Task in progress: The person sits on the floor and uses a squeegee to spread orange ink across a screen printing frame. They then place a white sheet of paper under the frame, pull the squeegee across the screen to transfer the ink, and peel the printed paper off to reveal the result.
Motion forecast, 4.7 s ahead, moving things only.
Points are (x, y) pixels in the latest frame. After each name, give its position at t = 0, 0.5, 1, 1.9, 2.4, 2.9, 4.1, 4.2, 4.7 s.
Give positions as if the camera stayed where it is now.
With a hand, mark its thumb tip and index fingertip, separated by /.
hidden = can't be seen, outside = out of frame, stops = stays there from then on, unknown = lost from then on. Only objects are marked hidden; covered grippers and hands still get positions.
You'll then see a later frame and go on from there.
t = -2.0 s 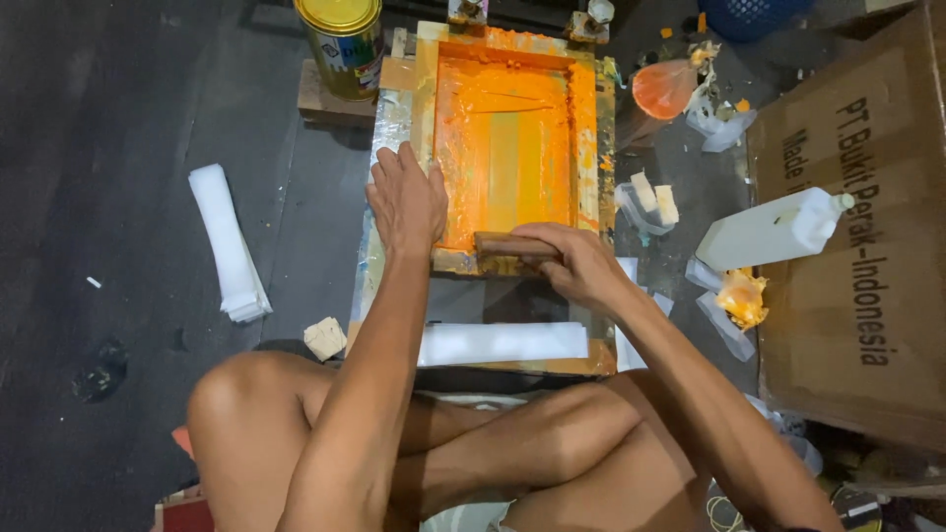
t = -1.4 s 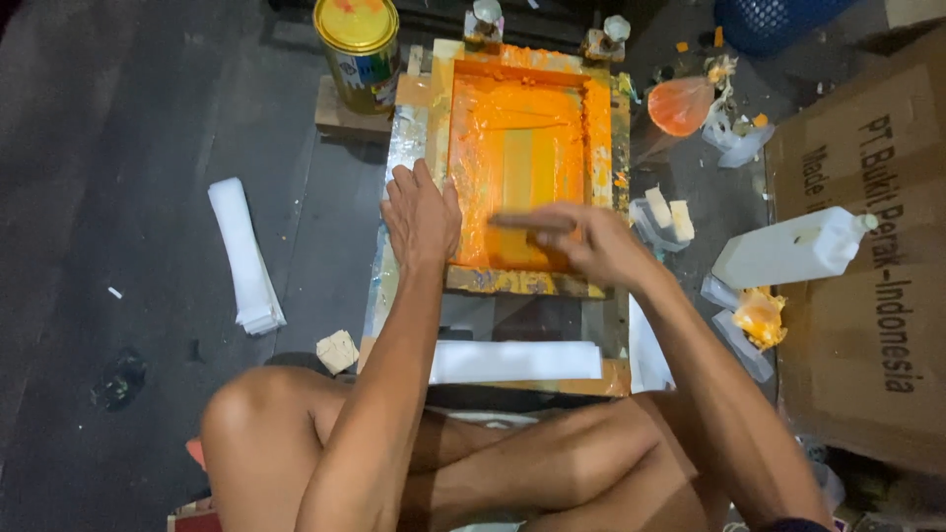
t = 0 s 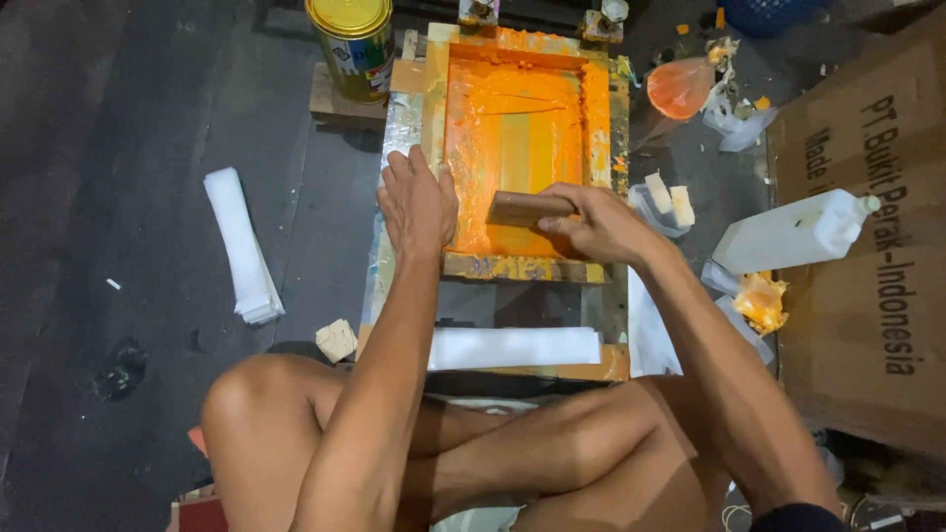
wooden squeegee: (532, 210) (532, 134) (521, 188) (529, 145) (522, 188) (526, 236) (526, 241) (526, 242) (529, 113)
right hand: (545, 223)/(533, 215) (547, 148)/(530, 122) (541, 204)/(512, 179) (539, 157)/(519, 134) (538, 205)/(513, 184) (542, 252)/(521, 233) (546, 254)/(520, 236) (540, 256)/(516, 235) (540, 122)/(526, 98)

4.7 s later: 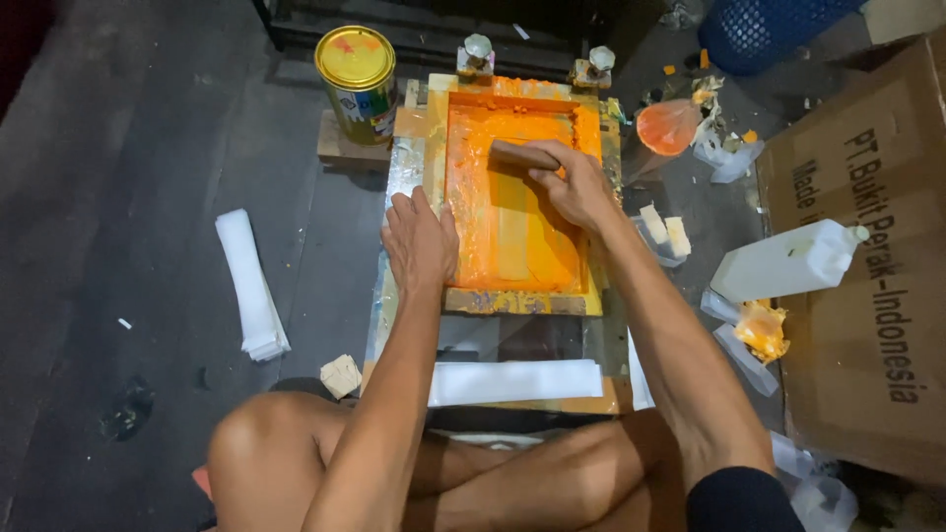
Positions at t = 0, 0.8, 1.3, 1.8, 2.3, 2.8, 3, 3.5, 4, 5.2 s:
wooden squeegee: (526, 158) (524, 285) (524, 159) (524, 273) (526, 293) (524, 177) (522, 230) (525, 294) (595, 251) (595, 247)
left hand: (447, 207)/(422, 194) (446, 209)/(420, 196) (448, 208)/(422, 195) (448, 208)/(421, 193) (448, 208)/(424, 194) (449, 207)/(423, 194) (448, 209)/(423, 194) (448, 207)/(422, 193) (446, 208)/(421, 193) (441, 291)/(413, 248)
right hand: (537, 166)/(523, 145) (539, 300)/(515, 279) (538, 170)/(521, 146) (544, 281)/(520, 265) (551, 294)/(526, 285) (539, 188)/(524, 167) (521, 245)/(504, 224) (548, 294)/(523, 284) (599, 259)/(598, 271) (606, 320)/(605, 308)

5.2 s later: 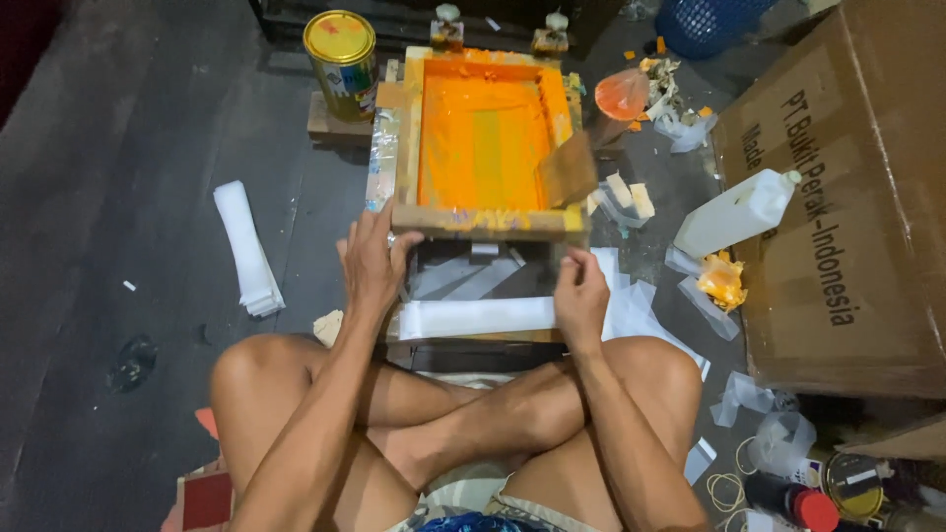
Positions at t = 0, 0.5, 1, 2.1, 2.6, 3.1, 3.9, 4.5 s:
wooden printing screen with orange ink: (483, 140) (492, 88) (494, 88) (485, 151) stops
translucent white paper strip: (485, 248) (485, 248) (477, 214) (510, 261) (401, 242) (225, 210) (231, 247) (261, 237)
left hand: (421, 235)/(395, 199) (416, 139)/(385, 110) (416, 139)/(386, 109) (421, 257)/(402, 230) (347, 269)/(383, 299) (261, 238)/(264, 244) (245, 268)/(272, 283) (246, 270)/(269, 286)
right hand: (570, 259)/(570, 252) (487, 278)/(485, 262) (477, 281)/(487, 275) (591, 256)/(582, 251) (463, 246)/(448, 246) (278, 259)/(285, 240) (292, 276)/(286, 276) (301, 271)/(305, 275)

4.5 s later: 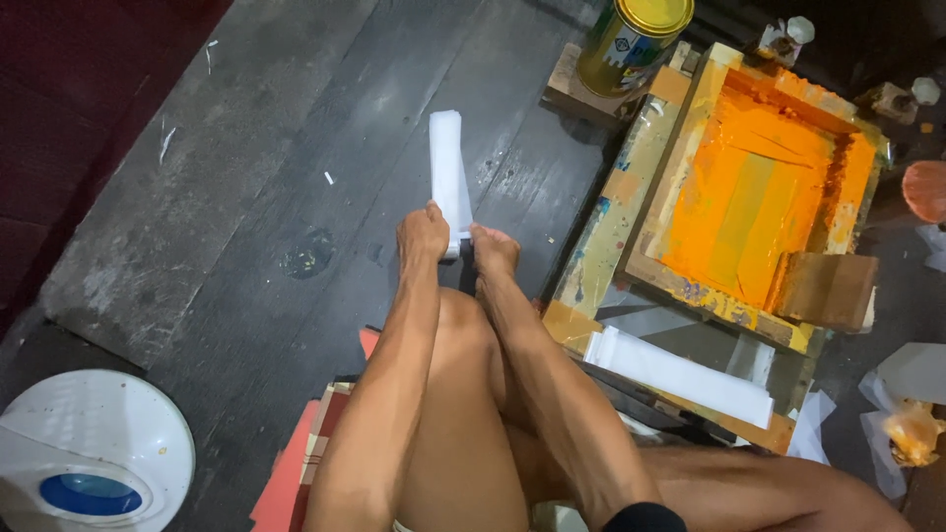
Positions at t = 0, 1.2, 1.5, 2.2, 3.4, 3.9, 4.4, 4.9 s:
left hand: (427, 206)/(435, 226) (445, 204)/(432, 208) (447, 201)/(430, 197) (443, 203)/(432, 202) (613, 383)/(623, 322) (620, 374)/(635, 340) (621, 382)/(629, 334) (625, 347)/(616, 347)
right hand: (474, 227)/(473, 231) (458, 232)/(458, 213) (474, 223)/(470, 197) (469, 226)/(459, 195) (665, 400)/(692, 354) (667, 401)/(674, 360) (671, 393)/(680, 365) (672, 390)/(680, 364)

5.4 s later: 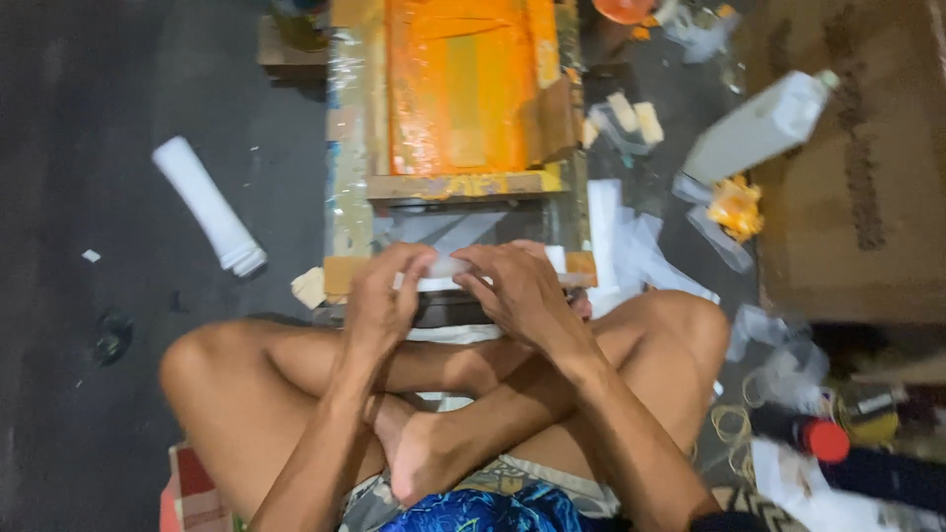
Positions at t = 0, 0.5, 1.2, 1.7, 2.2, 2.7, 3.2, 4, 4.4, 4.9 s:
wooden printing screen with orange ink: (464, 83) (464, 83) (464, 83) (464, 83) (462, 47) outside outside outside (454, 32) (451, 32)
translucent white paper strip: (451, 267) (520, 257) (513, 243) (494, 259) (503, 246) (452, 154) (459, 140) (460, 129) (460, 162) (459, 168)
left hand: (431, 258)/(437, 259) (427, 269)/(436, 273) (479, 285)/(490, 287) (388, 219)/(340, 186) (375, 156)/(349, 130) (356, 85)/(331, 67) (351, 62)/(324, 51) (354, 62)/(325, 49) (373, 138)/(346, 124) (372, 146)/(349, 127)
right hand: (460, 279)/(451, 257) (589, 223)/(599, 212) (538, 191)/(535, 189) (491, 214)/(482, 209) (496, 204)/(487, 206) (446, 239)/(443, 218) (465, 210)/(459, 199) (475, 203)/(466, 192) (474, 232)/(462, 221) (452, 228)/(447, 205)

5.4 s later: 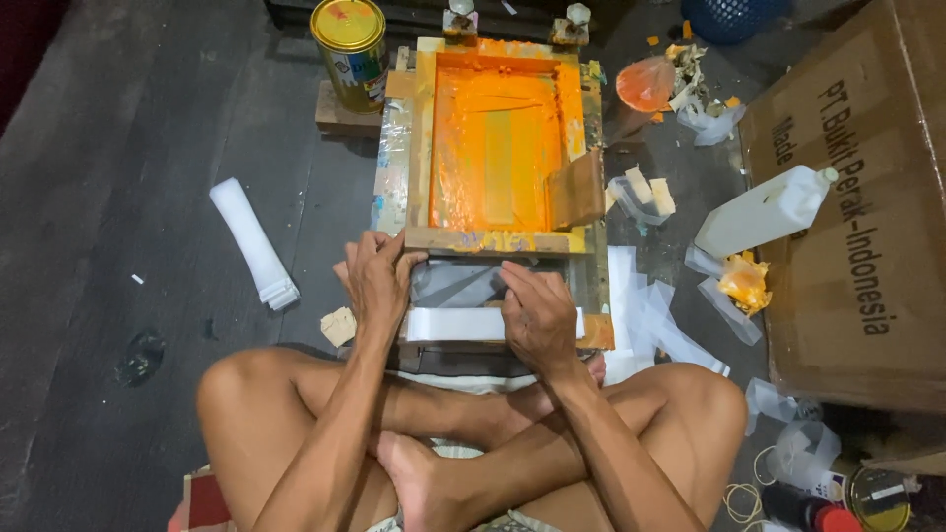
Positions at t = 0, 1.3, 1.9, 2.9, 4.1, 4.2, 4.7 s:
wooden squeegee: (576, 191) (499, 137) (504, 234) (502, 231) (501, 235) (500, 237) (499, 125)
left hand: (420, 255)/(410, 233) (431, 174)/(413, 177) stops
right hand: (509, 290)/(496, 274) (497, 148)/(485, 134) (513, 234)/(502, 235) (516, 238)/(497, 225) (508, 243)/(494, 231) (511, 246)/(496, 233) (506, 137)/(495, 120)

